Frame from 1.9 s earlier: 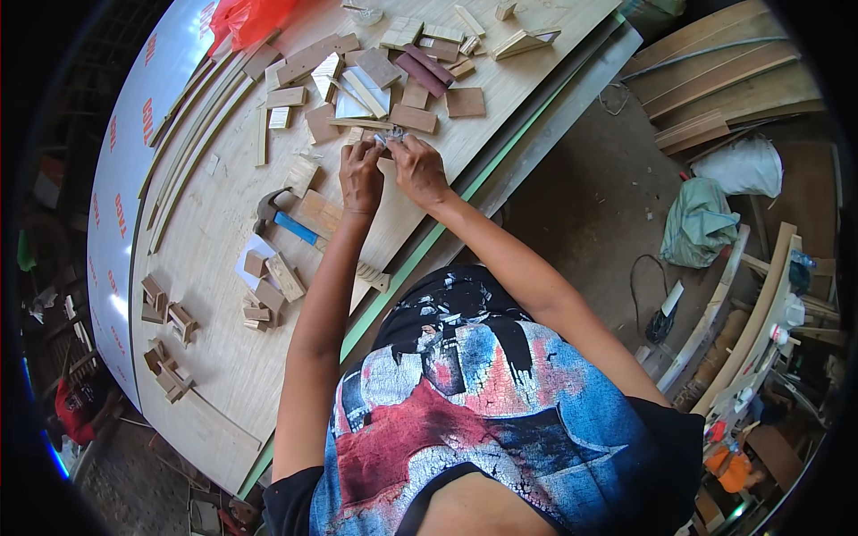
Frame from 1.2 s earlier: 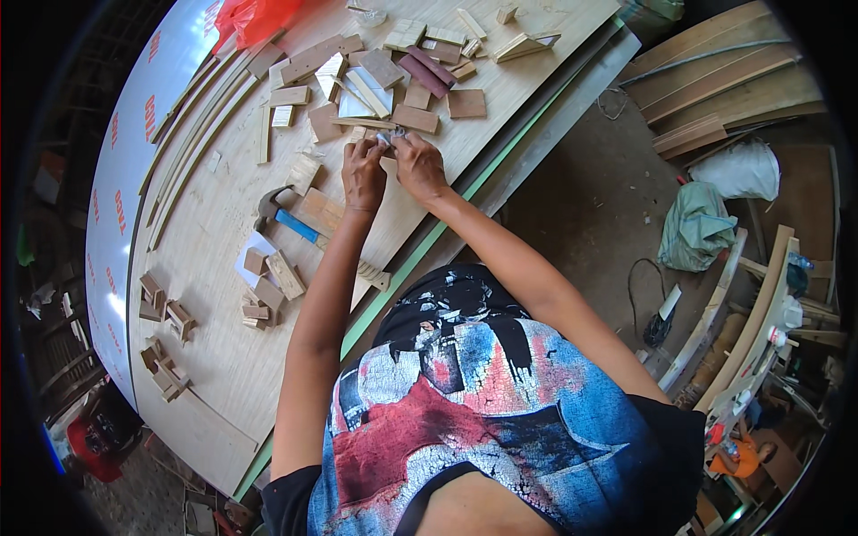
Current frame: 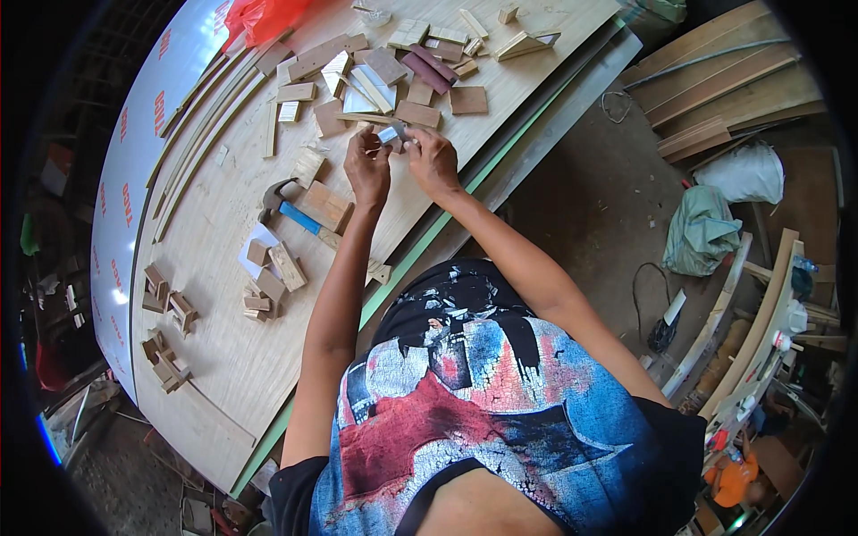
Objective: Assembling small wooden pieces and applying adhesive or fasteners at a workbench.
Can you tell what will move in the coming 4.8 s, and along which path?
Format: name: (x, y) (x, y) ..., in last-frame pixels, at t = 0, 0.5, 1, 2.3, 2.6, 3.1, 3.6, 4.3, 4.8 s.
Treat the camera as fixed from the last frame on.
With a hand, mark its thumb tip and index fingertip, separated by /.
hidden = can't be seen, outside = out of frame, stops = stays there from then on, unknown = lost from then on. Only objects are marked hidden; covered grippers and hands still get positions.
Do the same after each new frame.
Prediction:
left hand: (385, 146)/(374, 131) (386, 147)/(378, 138) (379, 141)/(377, 130) (378, 151)/(389, 137) stops

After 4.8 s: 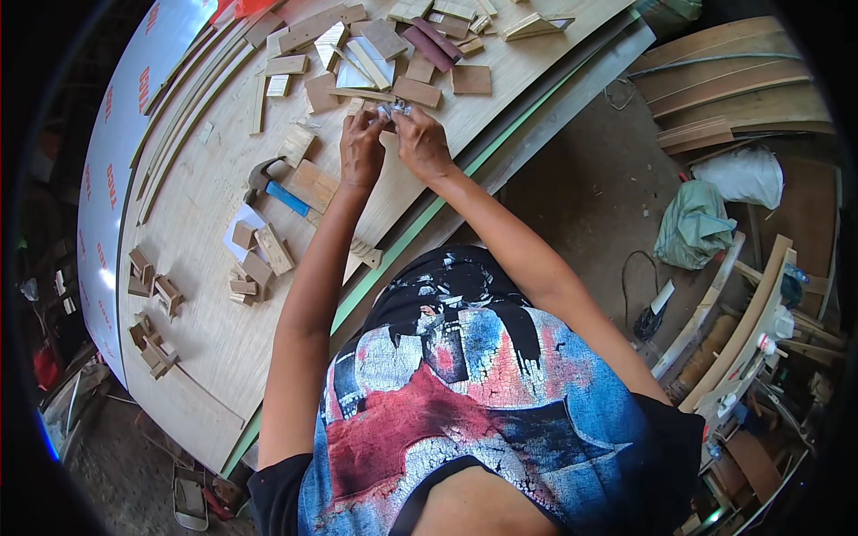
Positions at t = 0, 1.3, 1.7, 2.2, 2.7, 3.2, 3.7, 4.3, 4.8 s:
left hand: (375, 127)/(386, 115) (374, 126)/(388, 114) (377, 126)/(389, 113) (380, 124)/(384, 116) (366, 111)/(367, 102) (376, 121)/(371, 102) (369, 121)/(365, 110) (377, 131)/(374, 109) (371, 129)/(375, 116)

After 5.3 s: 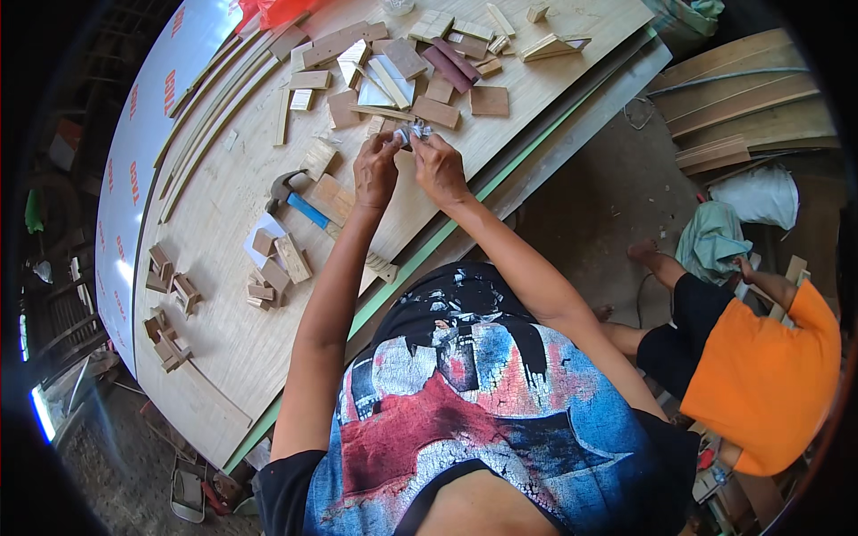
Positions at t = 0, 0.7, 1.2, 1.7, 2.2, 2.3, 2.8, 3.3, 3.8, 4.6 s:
left hand: (389, 151)/(401, 138) (392, 150)/(404, 138) (393, 146)/(402, 138) (394, 147)/(402, 138) (392, 145)/(401, 135) (389, 144)/(395, 131) (395, 136)/(398, 131) (396, 141)/(403, 125) (393, 138)/(413, 125) (381, 123)/(404, 139)
right hand: (416, 152)/(413, 138) (412, 145)/(408, 136) (417, 150)/(416, 142) (416, 150)/(411, 137) (418, 145)/(414, 133) (424, 144)/(420, 131) (418, 147)/(415, 133) (437, 132)/(438, 127) (438, 122)/(430, 113) (437, 125)/(429, 110)

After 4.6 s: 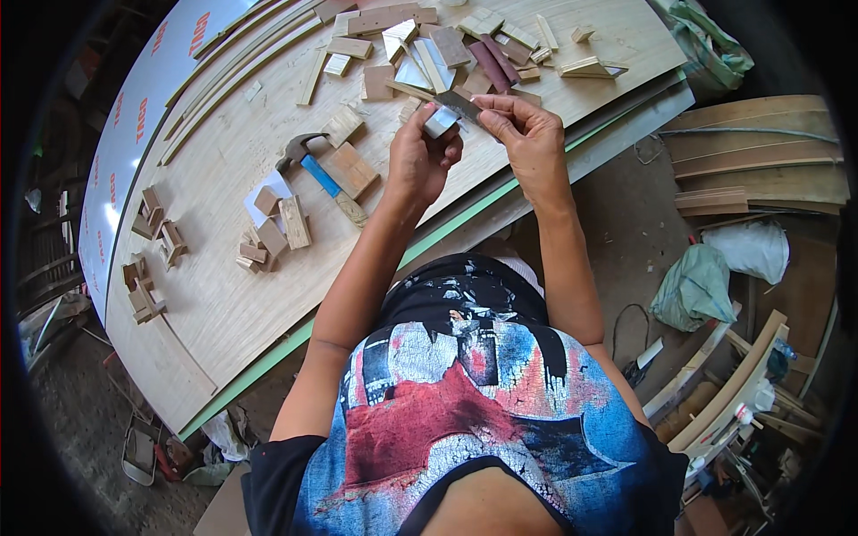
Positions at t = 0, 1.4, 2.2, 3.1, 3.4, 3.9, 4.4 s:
small white-faced wooden block: (441, 123) (438, 128) (446, 125) (460, 133) stops
flat metal cutter blade: (459, 105) (459, 107) (456, 123) (451, 143) stops
left hand: (425, 101)/(443, 121) (394, 109)/(442, 118) (460, 142)/(441, 114) (474, 150)/(455, 126) stops
right hand: (481, 114)/(477, 99) (465, 128)/(469, 114) (487, 136)/(485, 128) (487, 149)/(483, 148) (491, 149)/(487, 148) unknown

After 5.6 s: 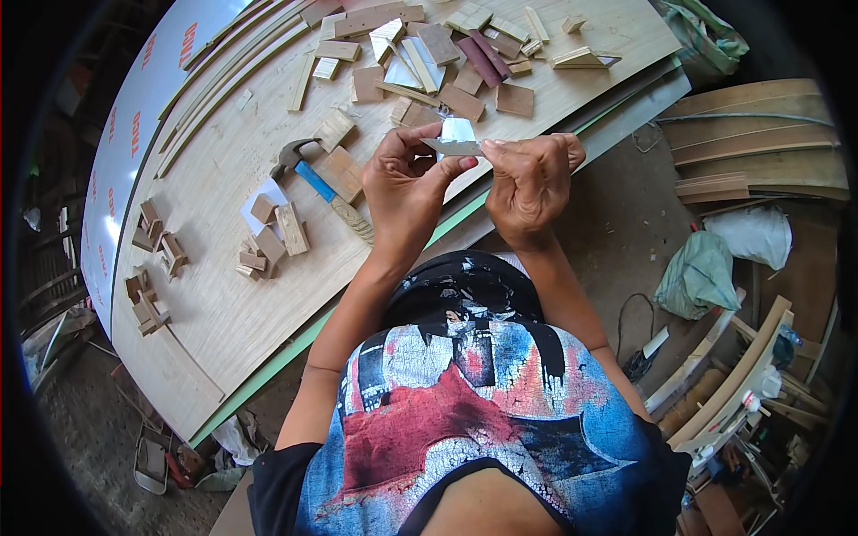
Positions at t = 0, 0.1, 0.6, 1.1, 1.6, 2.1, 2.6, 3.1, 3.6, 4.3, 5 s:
small white-faced wooden block: (457, 134) (457, 134) (471, 152) (463, 136) (459, 142) (461, 144) (460, 145) (456, 136) (455, 139) (459, 133) (449, 135)
flat metal cutter blade: (453, 147) (453, 148) (461, 124) (463, 146) (463, 145) (472, 125) (456, 142) (458, 143) (451, 145) (449, 145) (476, 117)
right hand: (495, 151)/(484, 148) (497, 153)/(484, 149) (501, 144)/(492, 140) (501, 153)/(494, 152) (500, 149)/(492, 148) (509, 138)/(505, 137) (500, 146)/(487, 142) (500, 144)/(492, 143) (496, 147)/(484, 143) (492, 146)/(486, 146) (506, 132)/(503, 129)

